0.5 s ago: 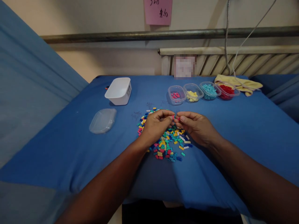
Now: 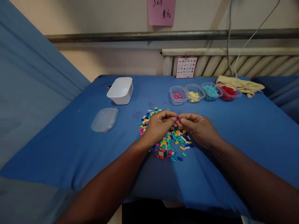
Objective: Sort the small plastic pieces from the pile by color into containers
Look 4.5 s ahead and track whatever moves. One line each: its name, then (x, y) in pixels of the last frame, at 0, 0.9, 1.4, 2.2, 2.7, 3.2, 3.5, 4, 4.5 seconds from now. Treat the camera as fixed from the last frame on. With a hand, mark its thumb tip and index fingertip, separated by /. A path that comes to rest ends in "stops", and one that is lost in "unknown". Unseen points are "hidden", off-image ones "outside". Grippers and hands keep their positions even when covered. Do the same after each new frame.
left hand: (176, 119)/(177, 117) (179, 120)/(179, 118) (178, 119)/(176, 113) (160, 120)/(163, 116) (159, 122)/(163, 118) (158, 123)/(162, 120) (158, 123)/(162, 122) (160, 120)/(164, 117) (168, 121)/(168, 117)
right hand: (179, 120)/(179, 118) (178, 121)/(179, 119) (176, 122)/(177, 118) (182, 118)/(179, 117) (178, 120)/(174, 119) (166, 119)/(161, 119) (166, 122)/(161, 118) (173, 122)/(169, 120) (170, 121)/(167, 120)

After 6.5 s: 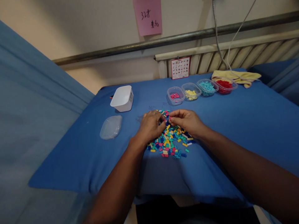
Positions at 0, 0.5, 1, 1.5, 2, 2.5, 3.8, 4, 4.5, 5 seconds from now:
small pink plastic brick: (171, 119) (169, 119) (176, 101) hidden hidden hidden hidden hidden hidden hidden
left hand: (165, 122)/(164, 121) (171, 121)/(167, 122) (155, 105)/(154, 105) (150, 107)/(153, 109) (152, 108)/(155, 109) (172, 120)/(171, 119) (158, 125)/(162, 124) (153, 122)/(156, 120) (162, 125)/(168, 126) (155, 122)/(161, 121)
right hand: (168, 120)/(170, 116) (169, 119)/(169, 117) (175, 102)/(175, 100) (167, 115)/(165, 111) (171, 119)/(168, 116) (170, 122)/(168, 118) (167, 137)/(159, 131) (166, 144)/(156, 139) (178, 129)/(174, 128) (176, 129)/(173, 129)

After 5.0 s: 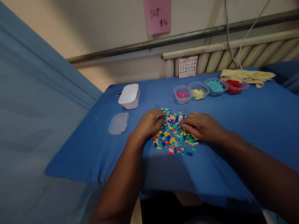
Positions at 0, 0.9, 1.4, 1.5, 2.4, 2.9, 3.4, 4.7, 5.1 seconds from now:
left hand: (161, 119)/(167, 118) (164, 125)/(168, 125) (168, 126)/(171, 124) (170, 127)/(173, 122) (166, 123)/(168, 123) (170, 123)/(171, 121) (180, 119)/(177, 118) (153, 104)/(155, 105) (157, 105)/(158, 106)
right hand: (182, 127)/(179, 127) (176, 124)/(171, 125) (177, 124)/(175, 125) (177, 123)/(174, 123) (179, 119)/(176, 118) (177, 123)/(173, 120) (176, 119)/(176, 118) (177, 120)/(173, 120) (185, 127)/(182, 128)

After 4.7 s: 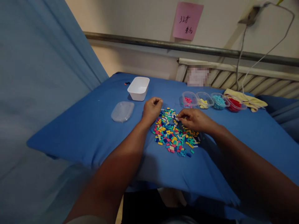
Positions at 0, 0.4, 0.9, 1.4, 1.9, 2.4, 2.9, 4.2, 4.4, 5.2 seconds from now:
right hand: (181, 121)/(177, 121) (188, 129)/(185, 129) (188, 132)/(185, 131) (190, 132)/(190, 134) (191, 103)/(189, 101) (180, 132)/(178, 134) (183, 131)/(183, 133) (174, 142)/(173, 144) (179, 135)/(177, 137) (189, 142)/(184, 143)

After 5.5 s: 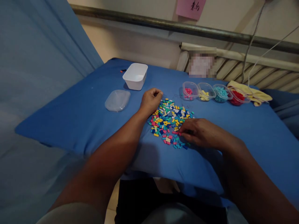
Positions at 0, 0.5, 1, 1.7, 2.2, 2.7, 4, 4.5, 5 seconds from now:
right hand: (184, 135)/(182, 136) (198, 89)/(197, 88) (177, 134)/(171, 136) (185, 121)/(182, 120) (181, 117)/(178, 117) (172, 126)/(170, 126) (178, 129)/(173, 130) (192, 104)/(189, 103) (170, 140)/(168, 142)

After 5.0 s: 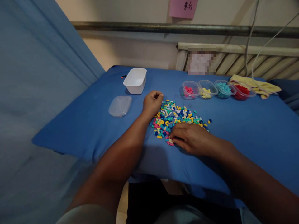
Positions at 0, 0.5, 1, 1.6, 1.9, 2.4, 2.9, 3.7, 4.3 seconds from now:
right hand: (174, 141)/(172, 143) (175, 143)/(171, 144) (170, 149)/(173, 152) (173, 147)/(172, 151) (188, 118)/(184, 119) (184, 129)/(181, 131) (179, 145)/(181, 150) (180, 142)/(177, 143) (184, 105)/(180, 102)

